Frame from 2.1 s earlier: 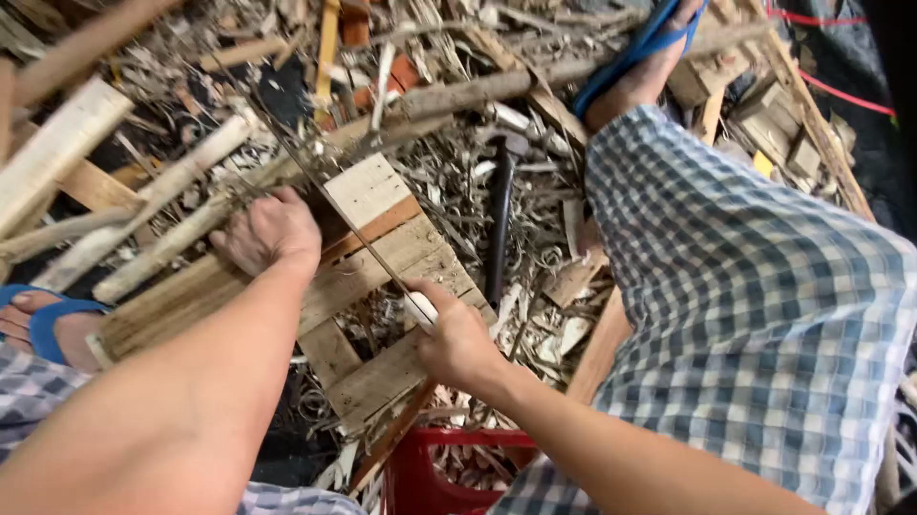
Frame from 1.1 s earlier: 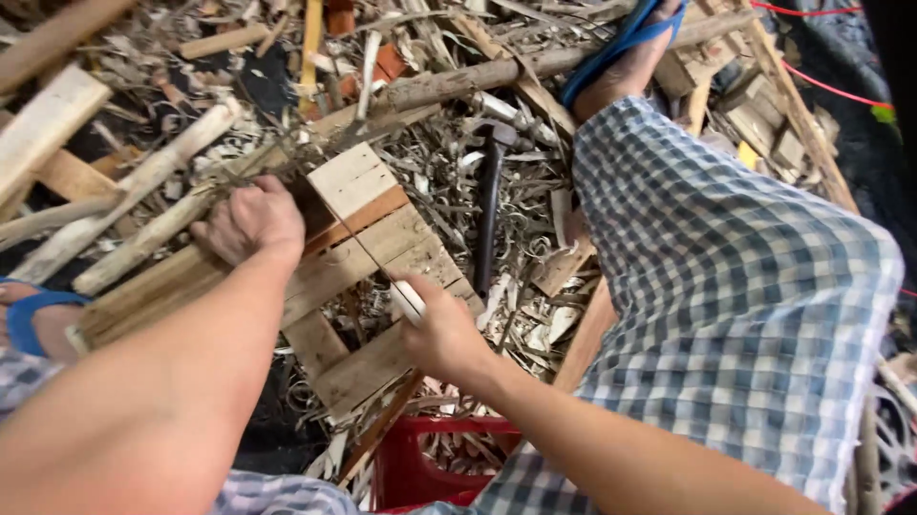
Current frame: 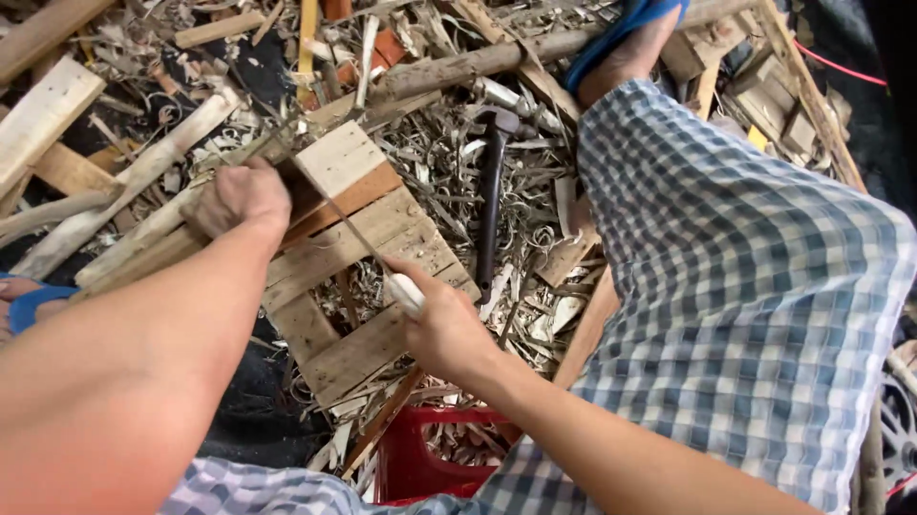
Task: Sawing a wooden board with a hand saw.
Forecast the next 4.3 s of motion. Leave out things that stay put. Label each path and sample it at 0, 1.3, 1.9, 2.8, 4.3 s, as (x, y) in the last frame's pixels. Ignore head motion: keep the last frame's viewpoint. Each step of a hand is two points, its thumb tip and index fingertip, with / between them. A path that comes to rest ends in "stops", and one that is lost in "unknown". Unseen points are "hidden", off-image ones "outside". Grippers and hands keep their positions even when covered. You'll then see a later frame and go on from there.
hand saw with black and white handle: (365, 246) (352, 218) (344, 205) (398, 278) (389, 284)
pale wooden board with nail holes: (338, 157) (359, 168) (354, 160) (342, 171) (331, 166)
brown weathered wooden board: (172, 246) (184, 258) (189, 253) (183, 253) (166, 259)
left hand: (249, 158)/(253, 190) (268, 157)/(276, 191) (260, 152)/(267, 182) (250, 166)/(270, 204) (235, 157)/(259, 200)
right hand: (415, 311)/(385, 257) (384, 290)/(370, 250) (367, 284)/(361, 249) (452, 367)/(433, 301) (445, 380)/(419, 312)

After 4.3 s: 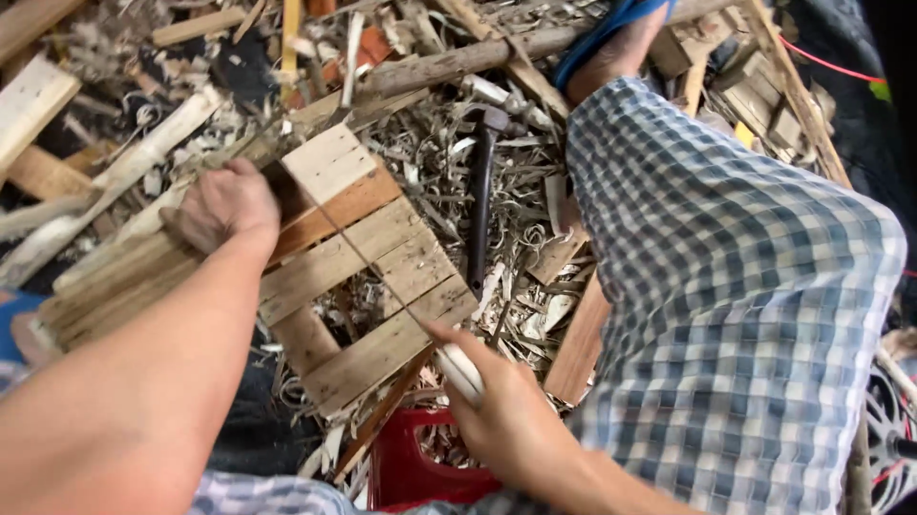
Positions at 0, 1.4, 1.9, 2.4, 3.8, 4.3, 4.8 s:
hand saw with black and white handle: (390, 289) (369, 236) (355, 221) (374, 227) (349, 240) (369, 253) (354, 247)
pale wooden board with nail holes: (328, 163) (371, 184) (362, 173) (339, 158) (336, 168) (335, 156) (329, 155)
brown weathered wooden board: (158, 260) (198, 269) (189, 263) (165, 252) (164, 255) (162, 245) (156, 246)
left hand: (228, 155)/(254, 199) (249, 185)/(265, 214) (268, 163)/(277, 196) (244, 154)/(255, 189) (243, 171)/(246, 198) (244, 155)/(245, 180) (239, 150)/(240, 179)
right hand: (448, 388)/(421, 318) (395, 320)/(384, 284) (380, 287)/(371, 256) (421, 326)/(402, 267) (397, 319)/(377, 275) (430, 339)/(404, 287) (418, 347)/(392, 287)

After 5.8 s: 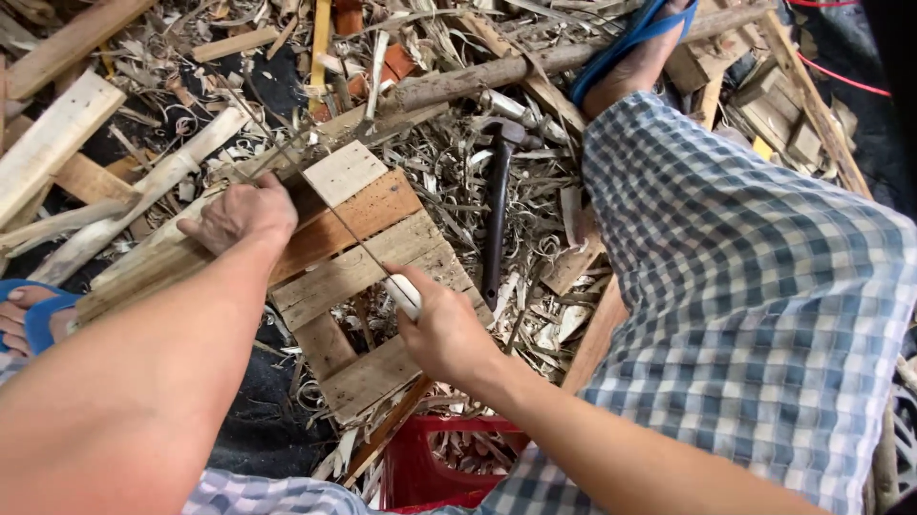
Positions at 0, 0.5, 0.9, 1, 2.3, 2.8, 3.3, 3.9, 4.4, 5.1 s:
hand saw with black and white handle: (358, 240) (361, 254) (345, 240) (363, 261) (356, 242) (365, 260) (367, 254) (393, 292) (396, 294) (380, 267)
left hand: (261, 171)/(266, 214) (248, 183)/(245, 212) (252, 187)/(249, 212) (252, 187)/(247, 214) (253, 174)/(261, 221) (249, 168)/(262, 215) (255, 173)/(269, 223) (240, 167)/(259, 210) (249, 178)/(248, 206) (251, 179)/(252, 208)
right hand: (415, 321)/(386, 273) (411, 339)/(384, 285) (397, 318)/(378, 272) (415, 344)/(395, 294) (406, 314)/(378, 267) (423, 352)/(400, 306) (423, 335)/(390, 276) (473, 408)/(443, 337) (459, 390)/(428, 328) (435, 350)/(403, 290)

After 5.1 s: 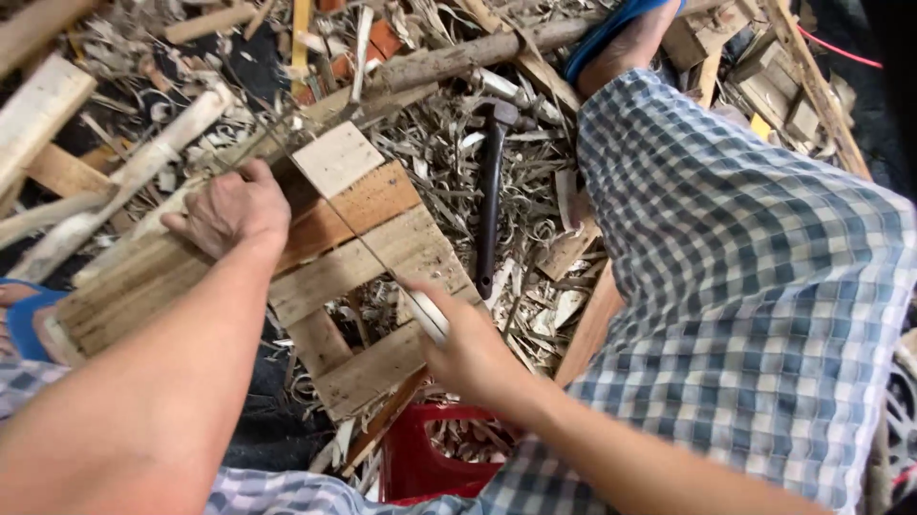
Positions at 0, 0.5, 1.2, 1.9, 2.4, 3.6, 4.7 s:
hand saw with black and white handle: (375, 257) (368, 255) (368, 269) (380, 272) (363, 245) (429, 202) (446, 245)
brown weathered wooden board: (169, 269) (161, 277) (151, 271) (168, 283) (161, 276) (189, 253) (275, 350)
left hand: (242, 167)/(244, 198) (239, 165)/(254, 213) (234, 161)/(252, 210) (239, 171)/(243, 203) (231, 160)/(248, 211) (272, 158)/(260, 177) (339, 307)/(317, 242)
right hand: (432, 341)/(400, 280) (419, 335)/(391, 280) (429, 355)/(406, 290) (431, 358)/(406, 302) (412, 327)/(387, 269) (453, 308)/(441, 275) (463, 332)/(461, 326)

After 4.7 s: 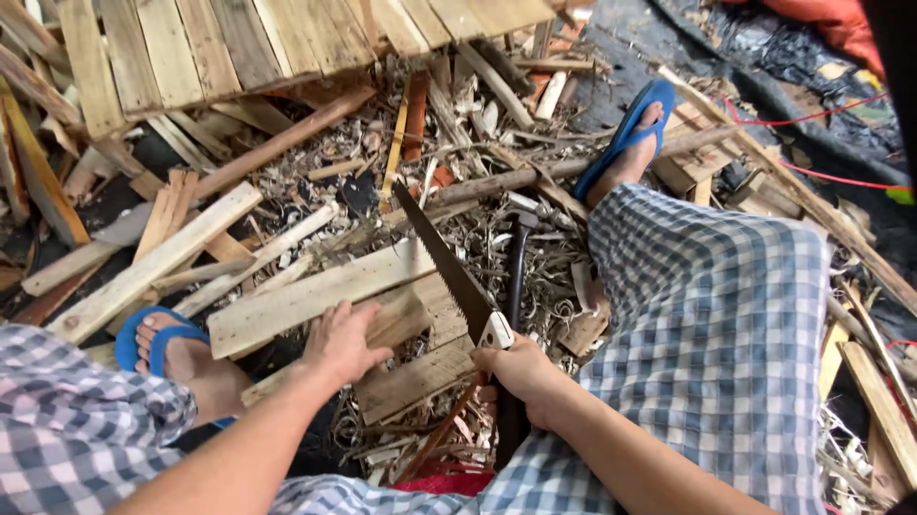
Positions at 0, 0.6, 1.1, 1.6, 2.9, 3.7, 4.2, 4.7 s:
hand saw with black and white handle: (466, 289) (468, 290) (494, 267) (512, 244) (486, 264) (488, 265) (486, 263) (521, 257)
pale wooden board with nail holes: (327, 293) (324, 288) (320, 248) (258, 186) (297, 192) (301, 189) (299, 188) (311, 252)
left hand: (390, 352)/(380, 304) (232, 327)/(232, 345) (205, 259)/(215, 260) (85, 182)/(95, 153) (149, 249)/(168, 234) (120, 209)/(155, 217) (119, 221)/(150, 223) (166, 266)/(191, 280)
right hand: (479, 357)/(480, 355) (483, 350)/(484, 356) (493, 333)/(495, 335) (518, 289)/(514, 296) (496, 308)/(494, 317) (496, 308)/(496, 318) (496, 306)/(495, 315) (510, 298)/(512, 307)

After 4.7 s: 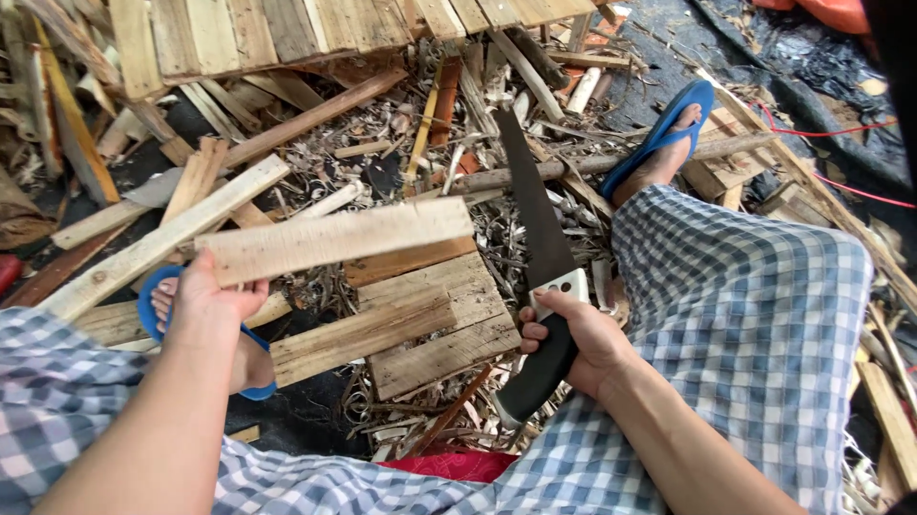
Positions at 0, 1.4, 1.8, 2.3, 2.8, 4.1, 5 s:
hand saw with black and white handle: (549, 250) (464, 285) (466, 283) (469, 287) (470, 289) (469, 286) (472, 299)
pale wooden board with nail holes: (334, 237) (339, 272) stops
brown weathered wooden board: (364, 333) (364, 333) (356, 340) (364, 338) (363, 336) (379, 332) (401, 304)
left hand: (196, 241)/(218, 257) (289, 269)/(243, 248) (412, 336)/(412, 293) (399, 338)/(402, 306) (408, 348)/(406, 304) (418, 346)/(410, 297) (418, 324)/(396, 274)
right hand: (536, 290)/(536, 300) (478, 346)/(479, 335) (481, 342)/(482, 337) (486, 342)/(486, 337) (486, 345)/(485, 338) (475, 348)/(478, 325) (479, 353)/(480, 329)

